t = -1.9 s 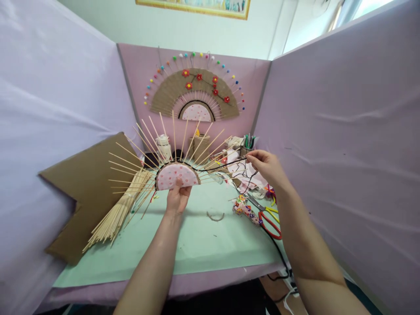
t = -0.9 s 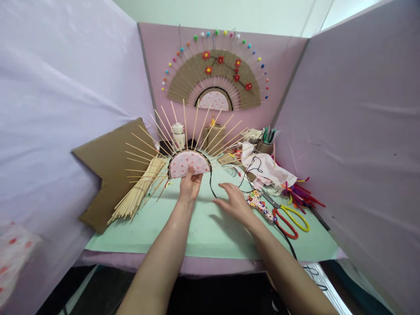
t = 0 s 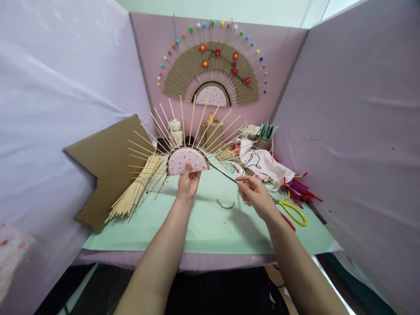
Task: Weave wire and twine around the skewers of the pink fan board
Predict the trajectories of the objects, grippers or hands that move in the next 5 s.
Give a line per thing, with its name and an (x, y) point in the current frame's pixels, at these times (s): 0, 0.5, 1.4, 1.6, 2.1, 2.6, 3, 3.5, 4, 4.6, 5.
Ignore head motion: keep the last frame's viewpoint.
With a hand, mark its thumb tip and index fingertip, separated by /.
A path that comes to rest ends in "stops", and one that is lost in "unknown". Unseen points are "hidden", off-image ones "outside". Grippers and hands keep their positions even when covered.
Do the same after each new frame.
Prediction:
pink fan board with skewers: (188, 161) (189, 160) (189, 161) (189, 161) (190, 161) (191, 162) (191, 162) (191, 163) (190, 161) (190, 161) (204, 168)
black twine: (225, 174) (242, 162) (203, 188) (210, 194) (210, 194) (209, 191) (209, 199) (210, 181) (232, 168) (237, 170) (231, 163)
left hand: (188, 162)/(187, 160) (190, 162)/(188, 159) (191, 162)/(188, 161) (190, 162)/(188, 161) (191, 162)/(189, 160) (194, 163)/(192, 160) (203, 165)/(207, 165) (202, 164)/(206, 164) (199, 162)/(204, 163) (196, 160)/(203, 161) (207, 168)/(219, 172)
right hand: (239, 183)/(237, 181) (270, 163)/(269, 161) (201, 206)/(199, 208) (211, 190)/(212, 184) (213, 175)/(223, 169) (213, 170)/(211, 175) (213, 173)/(212, 183) (208, 184)/(209, 192) (253, 165)/(249, 168) (264, 167)/(262, 172) (231, 154)/(229, 160)

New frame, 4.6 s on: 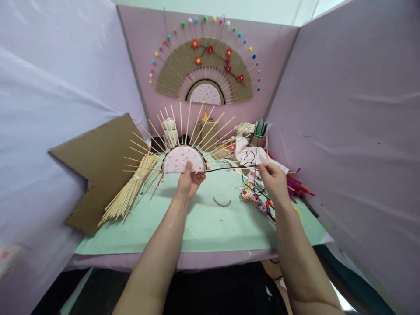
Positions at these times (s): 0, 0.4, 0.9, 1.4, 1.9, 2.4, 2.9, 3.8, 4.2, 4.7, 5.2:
pink fan board with skewers: (184, 160) (199, 167) (200, 173) (189, 173) (187, 159) (184, 167) (180, 168) (185, 169) (183, 169) stops
black twine: (232, 168) (226, 161) (228, 171) (223, 172) (220, 189) (220, 189) (220, 189) (228, 191) (229, 191) (229, 177) (229, 177)
colorful patterned glue gun: (253, 198) (253, 198) (253, 198) (253, 198) (253, 198) (253, 198) (254, 195) (246, 202) (246, 202) (246, 202) (256, 213)
left hand: (191, 159)/(198, 160) (202, 167)/(214, 170) (206, 176)/(217, 179) (194, 176)/(207, 181) (194, 161)/(201, 164) (193, 166)/(196, 169) (190, 166)/(191, 170) stops
right hand: (258, 165)/(256, 169) (225, 152)/(224, 158) (231, 155)/(229, 162) (235, 158)/(232, 164) (217, 185)/(213, 168) (222, 184)/(223, 176) (254, 205)/(258, 199) (249, 183)/(253, 187) (246, 183)/(252, 186) (251, 195)/(253, 191) (267, 222)/(260, 206)

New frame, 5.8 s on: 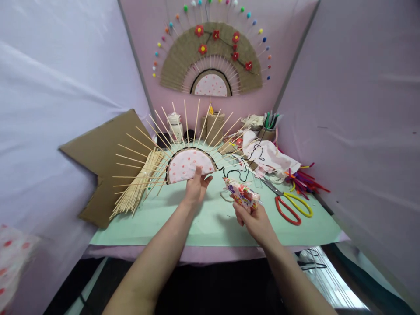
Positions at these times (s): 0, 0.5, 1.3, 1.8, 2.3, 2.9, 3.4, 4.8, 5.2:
pink fan board with skewers: (191, 164) (196, 167) (196, 167) (196, 167) (196, 167) (187, 166) (189, 164) (181, 162) (182, 162)
black twine: (233, 171) (233, 171) (233, 171) (233, 171) (233, 171) (233, 171) (222, 171) (241, 165) (242, 167)
colorful patterned glue gun: (242, 194) (241, 191) (241, 191) (241, 191) (249, 195) (257, 198) hidden (254, 203) (254, 203)
left hand: (199, 165)/(202, 166) (205, 169)/(207, 170) (205, 170)/(208, 170) (205, 169)/(207, 170) (204, 169)/(207, 169) (195, 163)/(199, 166) (197, 165)/(201, 166) (191, 163)/(191, 161) (193, 163)/(192, 162)

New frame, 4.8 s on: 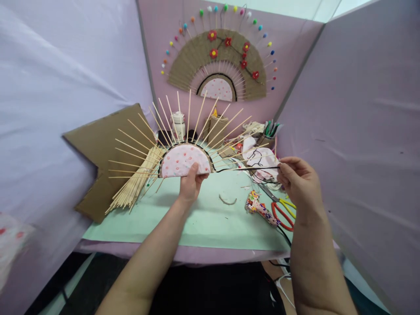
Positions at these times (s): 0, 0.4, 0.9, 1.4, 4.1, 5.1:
pink fan board with skewers: (186, 161) (187, 161) (188, 163) (192, 166) (192, 175) (191, 173)
black twine: (246, 169) (245, 170) (229, 215) (220, 178) (217, 194) (225, 191)
left hand: (196, 162)/(195, 161) (198, 163)/(196, 161) (201, 163)/(198, 162) (205, 166)/(203, 166) (207, 175)/(214, 165) (204, 172)/(209, 169)
right hand: (280, 167)/(282, 163) (278, 167)/(280, 165) (240, 204)/(240, 195) (221, 183)/(216, 182) (226, 180)/(229, 174) (225, 181)/(222, 181)

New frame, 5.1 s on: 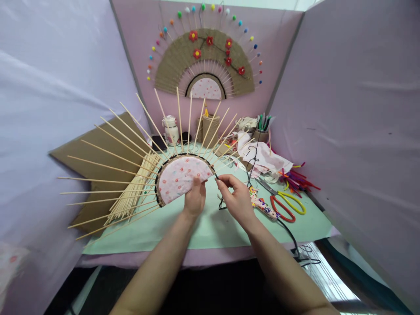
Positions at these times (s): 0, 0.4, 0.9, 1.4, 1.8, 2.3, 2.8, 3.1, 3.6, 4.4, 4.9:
pink fan board with skewers: (183, 177) (183, 175) (182, 174) (183, 177) (183, 180) (178, 175) (194, 177) (184, 178) (186, 186) (186, 188) (184, 189)
black twine: (220, 191) (227, 206) (227, 206) (215, 184) (233, 173) (236, 179) (232, 183) (217, 194) (217, 189) (216, 192) (231, 192)
left hand: (197, 175)/(202, 170) (196, 173)/(195, 166) (193, 172)/(197, 168) (198, 175)/(204, 172) (201, 181)/(213, 189) (190, 175)/(199, 180) (199, 174)/(216, 176) (190, 173)/(204, 175) (200, 180)/(203, 180) (199, 182)/(210, 182) (195, 184)/(205, 186)
right hand: (219, 181)/(216, 181) (248, 194)/(249, 188) (249, 198)/(251, 184) (219, 194)/(214, 193) (256, 165)/(255, 166) (259, 172)/(259, 175) (214, 183)/(213, 183) (234, 176)/(231, 176) (222, 176)/(221, 179) (219, 184)/(218, 183) (249, 188)/(243, 185)

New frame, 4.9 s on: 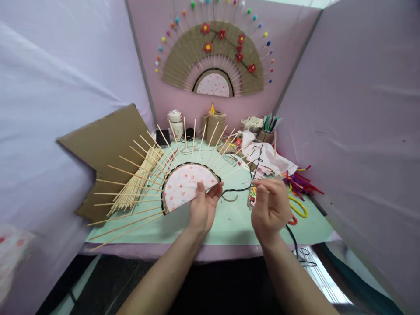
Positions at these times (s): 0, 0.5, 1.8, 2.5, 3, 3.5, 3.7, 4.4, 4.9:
pink fan board with skewers: (189, 185) (195, 189) (196, 188) (187, 184) (183, 185) (168, 171) (177, 174) (186, 191) (187, 192)
black twine: (238, 190) (231, 190) (236, 190) (245, 183) stops
colorful patterned glue gun: (253, 197) (253, 197) (253, 197) (266, 199) (263, 223) (342, 205) (315, 199) (250, 200) (248, 199)
left hand: (201, 179)/(210, 183) (203, 186)/(216, 188) (200, 186)/(217, 189) (198, 181)/(204, 177) (196, 182)/(201, 176) (177, 164)/(184, 165) (184, 169)/(193, 170) (202, 188)/(204, 173) (200, 190)/(207, 175)
right hand: (257, 187)/(251, 184) (226, 188)/(225, 192) (241, 188)/(235, 186) (265, 207)/(260, 204) (263, 233)/(267, 239) (333, 214)/(340, 227) (303, 207)/(296, 212) (241, 210)/(239, 220) (240, 209)/(237, 218)

